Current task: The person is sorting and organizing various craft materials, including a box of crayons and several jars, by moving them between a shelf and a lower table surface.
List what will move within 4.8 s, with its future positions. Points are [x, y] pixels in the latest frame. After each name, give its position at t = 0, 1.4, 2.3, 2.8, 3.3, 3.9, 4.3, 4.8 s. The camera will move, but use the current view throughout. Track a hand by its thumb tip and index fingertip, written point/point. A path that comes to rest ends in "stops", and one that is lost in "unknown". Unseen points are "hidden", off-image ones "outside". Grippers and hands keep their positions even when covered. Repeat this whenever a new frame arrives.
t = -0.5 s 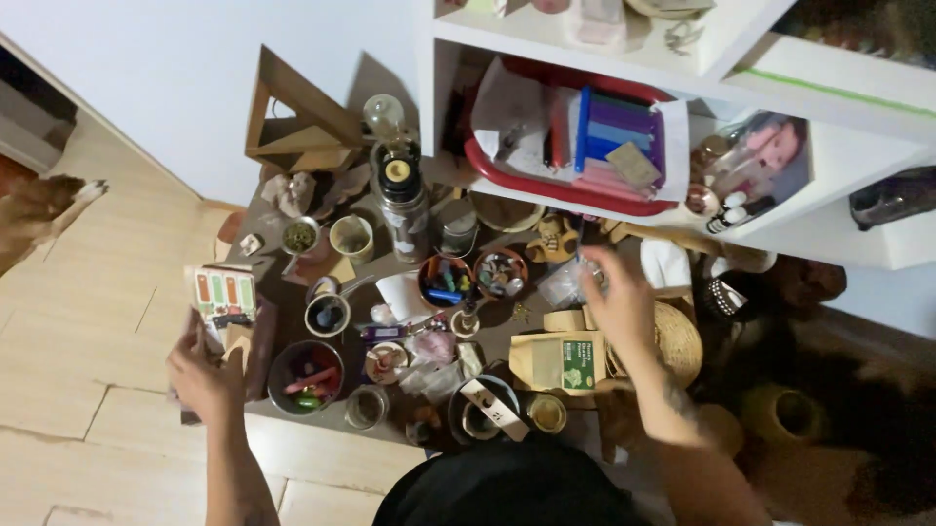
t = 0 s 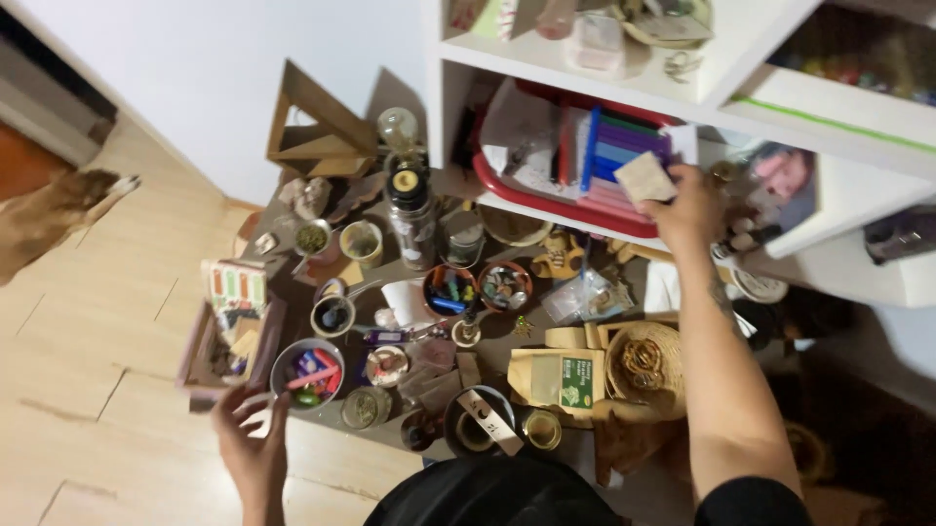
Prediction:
bunch of pink candles: [614, 200] [614, 200] [622, 198] [620, 199] [613, 202] [619, 196] [600, 225] [489, 393]
left hand: [286, 396]/[246, 387] [240, 328]/[248, 333] [348, 423]/[357, 425] [363, 438]/[369, 442] [374, 440]/[378, 447] [460, 413]/[461, 411] [493, 400]/[497, 392] [508, 363]/[511, 375]
right hand: [642, 207]/[670, 174] [584, 323]/[588, 318] [633, 224]/[631, 183] [631, 226]/[633, 189] [626, 222]/[625, 188] [638, 211]/[638, 193] [609, 227]/[605, 237] [491, 433]/[487, 389]

